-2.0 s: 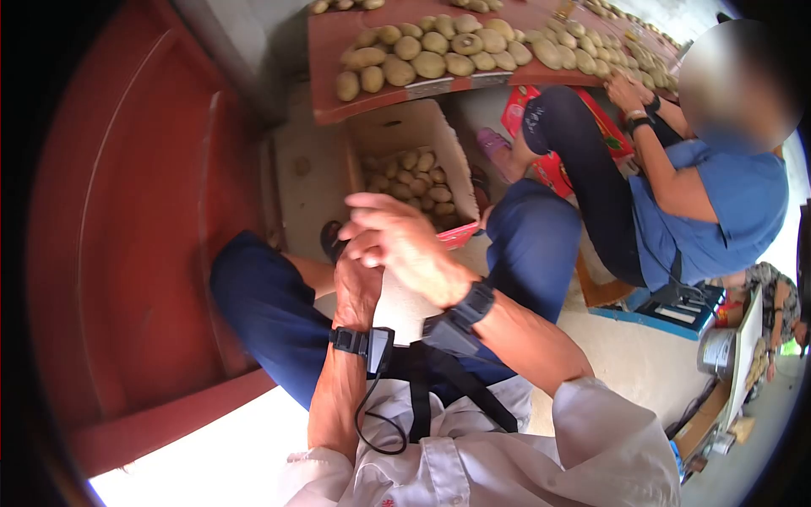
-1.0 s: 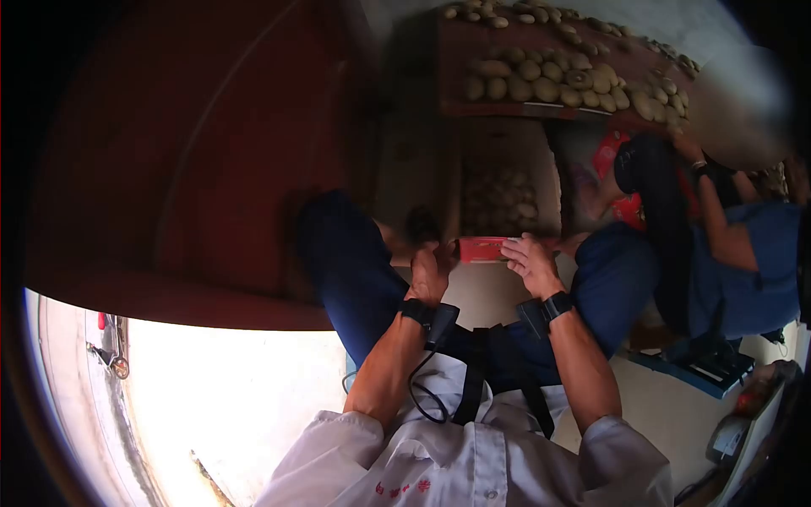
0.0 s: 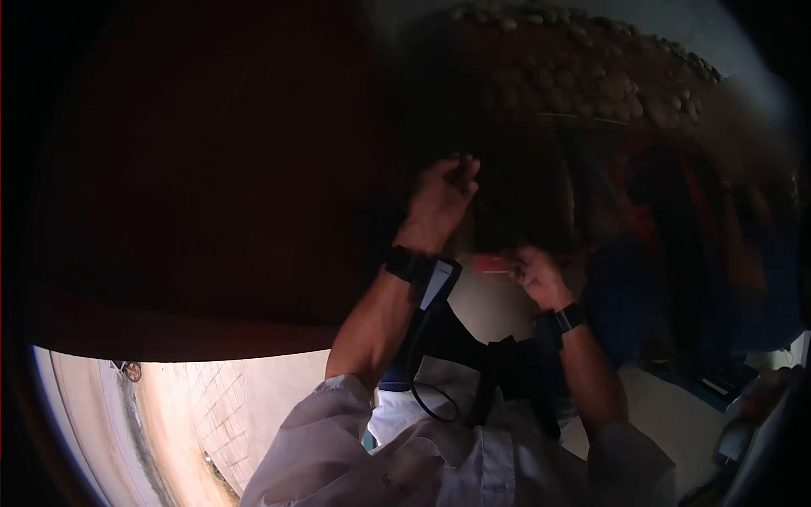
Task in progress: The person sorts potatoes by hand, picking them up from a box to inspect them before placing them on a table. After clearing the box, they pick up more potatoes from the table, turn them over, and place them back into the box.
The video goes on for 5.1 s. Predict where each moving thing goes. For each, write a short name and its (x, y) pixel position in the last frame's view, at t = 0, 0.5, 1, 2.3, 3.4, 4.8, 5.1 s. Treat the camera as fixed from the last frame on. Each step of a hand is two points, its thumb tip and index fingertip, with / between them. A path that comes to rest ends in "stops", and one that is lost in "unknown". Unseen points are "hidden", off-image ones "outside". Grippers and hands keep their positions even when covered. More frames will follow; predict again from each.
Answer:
large pale oval potato: hidden hidden hidden hidden (535, 169) (481, 131) (479, 133)
large tan oblong potato: hidden hidden hidden hidden (553, 140) (562, 73) (564, 74)
left hand: (456, 163)/(457, 158) (461, 134)/(463, 130) (448, 153)/(451, 146) (453, 158)/(466, 136) (501, 144)/(508, 146) (467, 108)/(473, 112) (462, 116)/(467, 115)
right hand: (524, 248)/(517, 246) (537, 208)/(533, 203) (514, 253)/(513, 246) (516, 267)/(509, 250) (544, 151)/(541, 136) (574, 85)/(570, 66) (562, 96)/(560, 80)

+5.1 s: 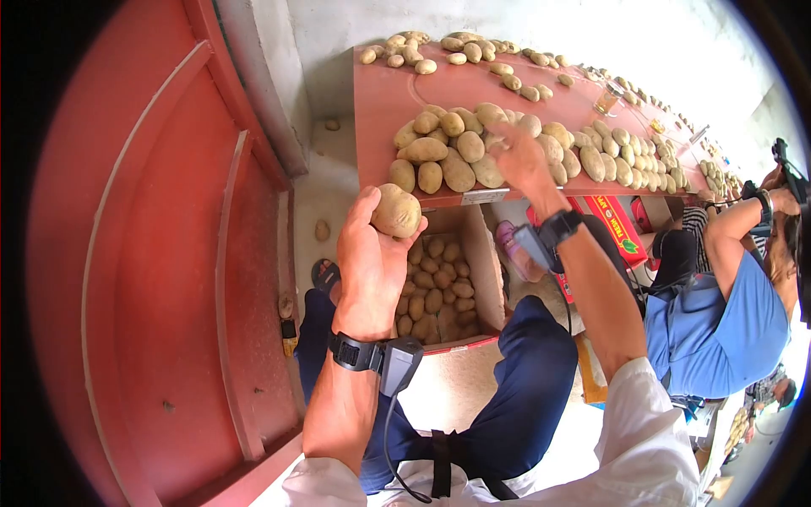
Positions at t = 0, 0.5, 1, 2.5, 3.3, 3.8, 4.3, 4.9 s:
large pale oval potato: (395, 212) (352, 203) (376, 206) (464, 213) (461, 215) (462, 215) (457, 216) (454, 220)
left hand: (374, 191)/(381, 187) (349, 177)/(342, 171) (363, 173)/(373, 179) (441, 222)/(452, 193) (438, 216)/(451, 196) (440, 217)/(450, 194) (436, 206)/(444, 195) (423, 197)/(438, 197)
right hand: (494, 148)/(492, 128) (446, 220)/(444, 195) (431, 244)/(425, 229) (472, 234)/(474, 184) (467, 237)/(474, 185) (470, 237)/(474, 185) (460, 239)/(470, 190) (449, 245)/(457, 198)

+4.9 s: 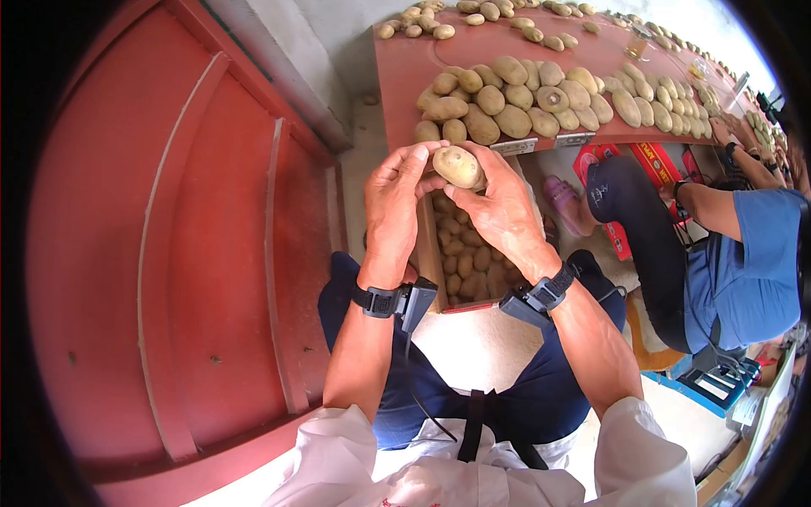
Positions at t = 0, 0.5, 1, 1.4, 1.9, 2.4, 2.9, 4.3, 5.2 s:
large pale oval potato: (457, 167) (473, 149) (480, 145) (473, 147) (445, 164) (454, 173) (495, 146) (570, 60) (477, 135)
left hand: (421, 148)/(439, 147) (389, 153)/(404, 158) (357, 152)/(366, 195) (344, 154)/(357, 206) (460, 166)/(456, 154) (446, 155)/(463, 156) (445, 156)/(463, 155) (333, 134)/(351, 124) (471, 133)/(476, 131)
right hand: (457, 191)/(460, 147) (456, 171)/(462, 138) (465, 167)/(466, 138) (457, 169)/(458, 142) (456, 195)/(455, 167) (455, 202)/(465, 157) (482, 163)/(486, 146) (555, 68)/(565, 54) (468, 156)/(487, 123)

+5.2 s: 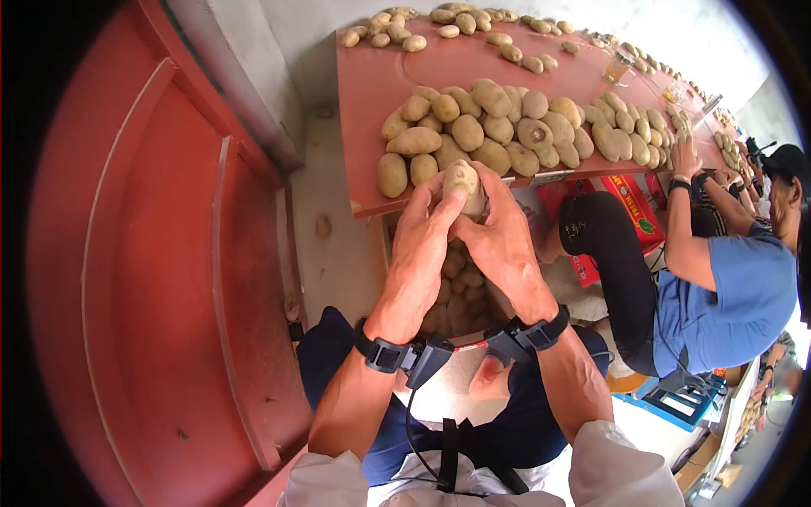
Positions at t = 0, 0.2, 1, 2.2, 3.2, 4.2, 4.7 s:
large pale oval potato: (463, 188) (463, 187) (382, 172) (396, 99) hidden hidden hidden
left hand: (458, 189)/(459, 179) (454, 188)/(460, 173) (348, 153)/(384, 145) (390, 103)/(388, 89) (349, 136)/(349, 121) (340, 166)/(343, 142) (334, 177)/(339, 152)
right hand: (451, 214)/(472, 171) (456, 217)/(473, 170) (527, 169)/(512, 157) (501, 167)/(488, 156) (474, 261)/(472, 257) (403, 256)/(406, 253) (407, 263)/(412, 256)

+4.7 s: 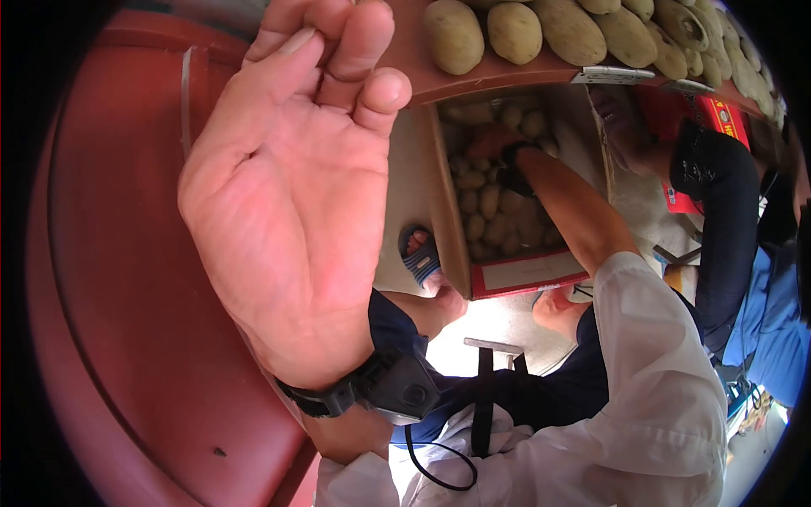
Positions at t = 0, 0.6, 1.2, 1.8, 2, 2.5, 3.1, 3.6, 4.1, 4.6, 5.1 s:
medium brownish potato: hidden hidden (491, 224) (574, 203) (527, 163) hidden hidden hidden hidden hidden hidden
small pale potato: hidden hidden hidden (628, 270) (655, 228) hidden hidden hidden hidden hidden hidden
left hand: (285, 59)/outside (225, 59)/outside (253, 34)/outside (578, 236)/(598, 153) (553, 214)/(543, 116) (556, 197)/(520, 127) (436, 149)/(411, 118) (459, 159)/(454, 129) (510, 177)/(502, 133) (530, 168)/(520, 126) (509, 162)/(488, 122)
right hand: (467, 155)/(472, 144) (486, 175)/(483, 169) (507, 238)/(477, 189) (622, 221)/(575, 191) (659, 187)/(607, 164) (585, 189)/(581, 180) (524, 127)/(522, 113) (498, 143)/(501, 129) (483, 154)/(480, 146) (499, 193)/(489, 185) (540, 241)/(531, 224)

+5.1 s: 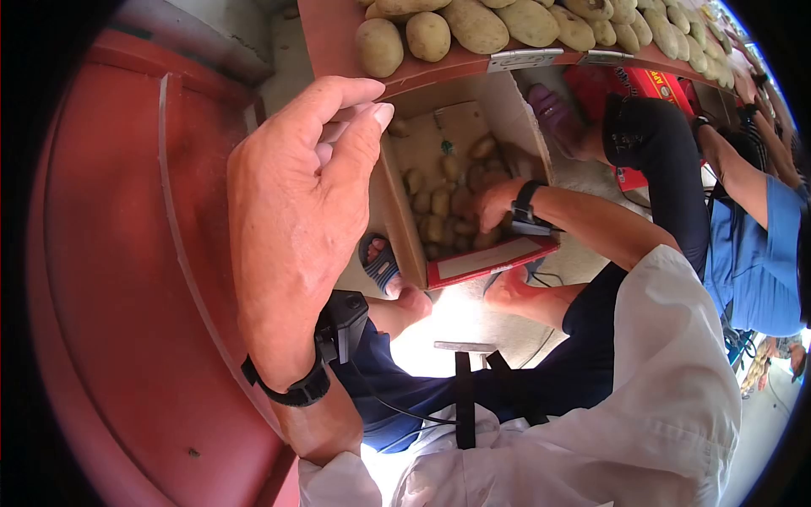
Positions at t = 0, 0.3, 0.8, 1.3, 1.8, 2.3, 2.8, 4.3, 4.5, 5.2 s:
left hand: (378, 113)/(372, 98) (374, 122)/(365, 102) (362, 135)/(363, 119) (356, 135)/(356, 119) (391, 137)/(383, 119) (403, 145)/(389, 125) (387, 150)/(374, 131) (408, 162)/(394, 140) (416, 163)/(399, 143) (415, 166)/(398, 151)
right hand: (487, 231)/(479, 217) (496, 230)/(492, 225) (419, 139)/(421, 129) (408, 150)/(412, 144) (430, 189)/(429, 164) (470, 245)/(440, 226) (469, 165)/(466, 164) (440, 183)/(432, 165) (471, 196)/(459, 178) (514, 210)/(500, 204)

